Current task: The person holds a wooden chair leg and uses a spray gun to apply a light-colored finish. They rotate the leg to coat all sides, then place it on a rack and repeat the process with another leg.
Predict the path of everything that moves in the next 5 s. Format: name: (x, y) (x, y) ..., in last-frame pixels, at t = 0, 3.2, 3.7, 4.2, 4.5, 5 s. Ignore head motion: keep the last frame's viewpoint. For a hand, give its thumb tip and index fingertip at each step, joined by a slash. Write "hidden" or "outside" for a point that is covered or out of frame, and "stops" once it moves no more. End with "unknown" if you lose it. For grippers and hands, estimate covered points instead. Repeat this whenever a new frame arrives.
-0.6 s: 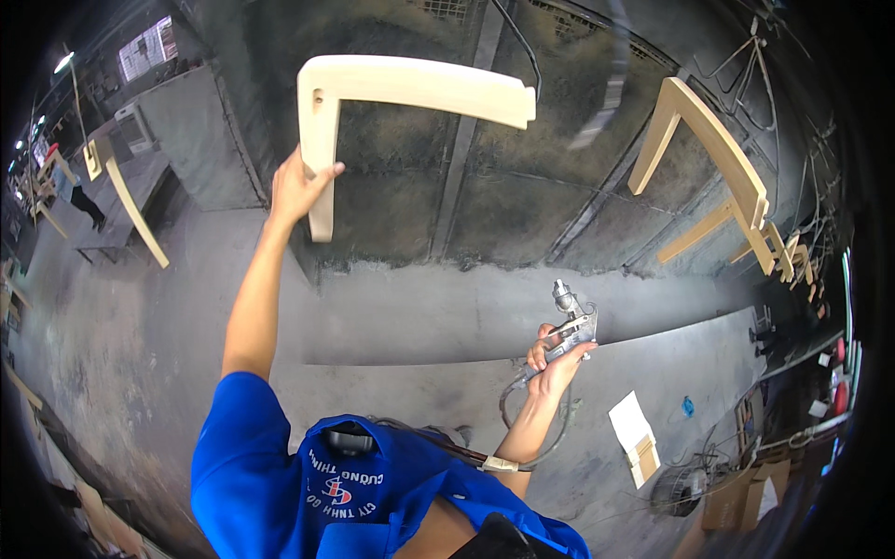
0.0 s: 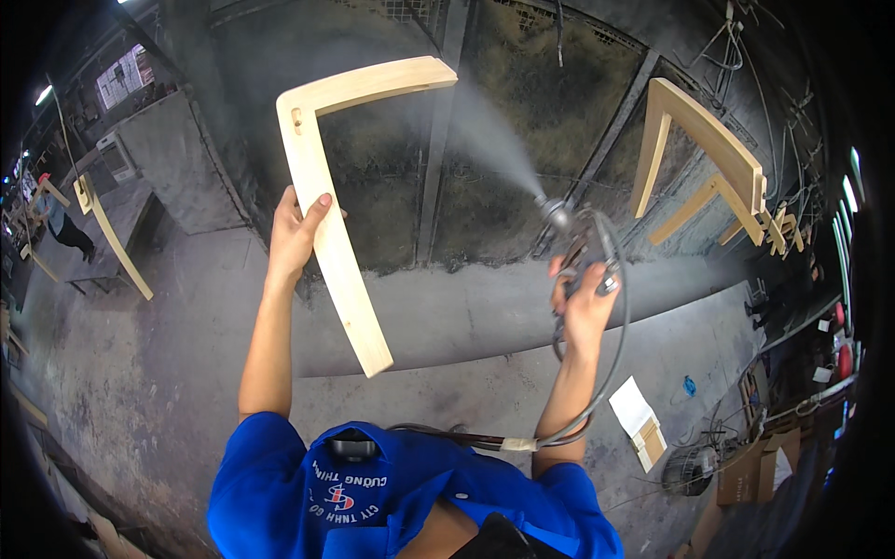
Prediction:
L-shaped wooden chair leg: (305, 133) hidden hidden (688, 289) stops
metal spray gun with hose: (576, 240) (598, 308) (573, 310) (562, 352) (491, 367) (486, 420)
right hand: (600, 258)/(569, 248) (581, 347)/(591, 298) (537, 355)/(574, 303) (554, 355)/(561, 348) (497, 374)/(491, 366) (512, 403)/(487, 441)

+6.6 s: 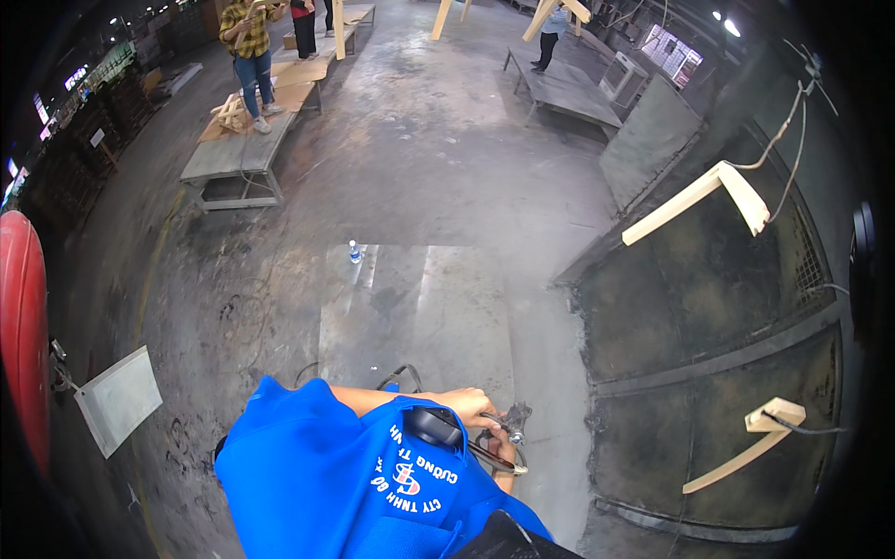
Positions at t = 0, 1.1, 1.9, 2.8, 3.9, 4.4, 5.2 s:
metal spray gun with hose: (510, 423) (492, 410) (495, 391) (512, 377) (526, 379) (519, 382) (513, 380)
left hand: (498, 429)/(481, 419) (478, 419)/(467, 409) (477, 398)/(478, 389) (470, 352)/(480, 343) (440, 349)/(448, 347) (370, 304)/(369, 302) (336, 286)/(337, 287)

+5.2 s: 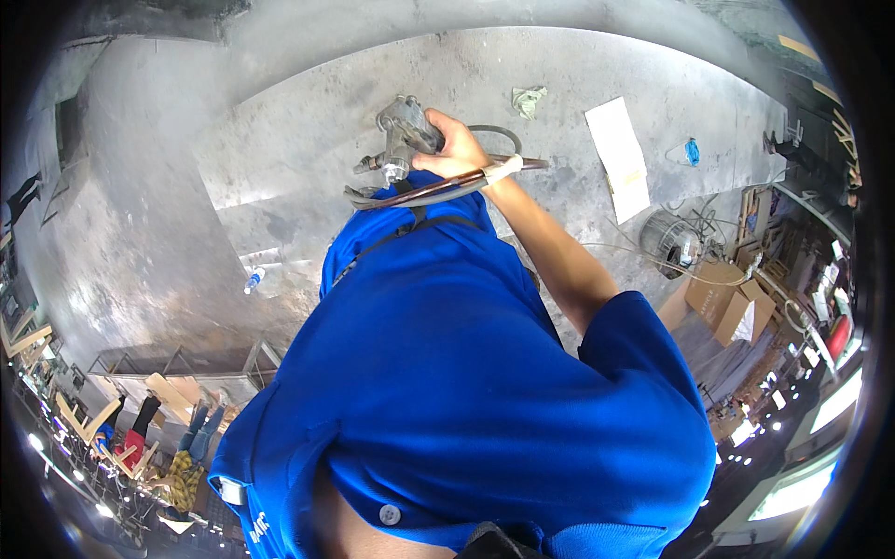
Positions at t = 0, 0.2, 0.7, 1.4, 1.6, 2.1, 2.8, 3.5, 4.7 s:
metal spray gun with hose: (406, 133) (410, 128) (419, 125) (440, 111) (472, 87) (496, 99) (464, 123) (423, 136) (415, 146)
left hand: (355, 371)/(353, 365) (356, 369)/(354, 361) (352, 356)/(350, 344) (424, 243)/(435, 230) (420, 230)/(430, 225) (431, 252)/(435, 242) (375, 290)/(384, 274) (312, 324)/(314, 302) (310, 280)/(305, 280)
right hand: (415, 160)/(418, 135) (414, 155)/(420, 130) (419, 153)/(420, 128) (432, 141)/(432, 110) (460, 119)/(460, 98) (477, 134)/(480, 99) (447, 148)/(453, 127) (418, 161)/(416, 124) (408, 174)/(409, 143)

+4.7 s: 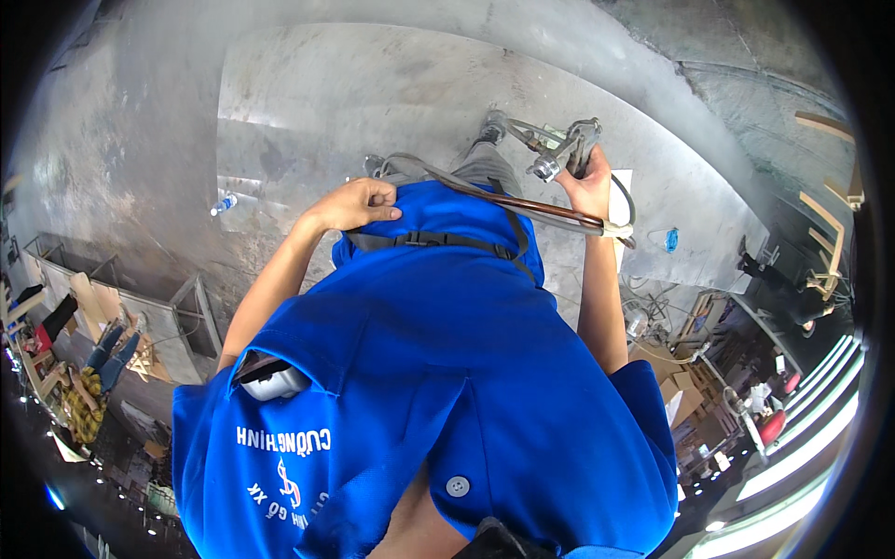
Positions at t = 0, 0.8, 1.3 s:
metal spray gun with hose: (569, 148) (664, 123) (681, 116)
left hand: (399, 214)/(384, 212) (571, 93)/(558, 88) (654, 110)/(654, 102)
right hand: (552, 166)/(562, 142) (655, 131)/(660, 118) (669, 120)/(674, 123)

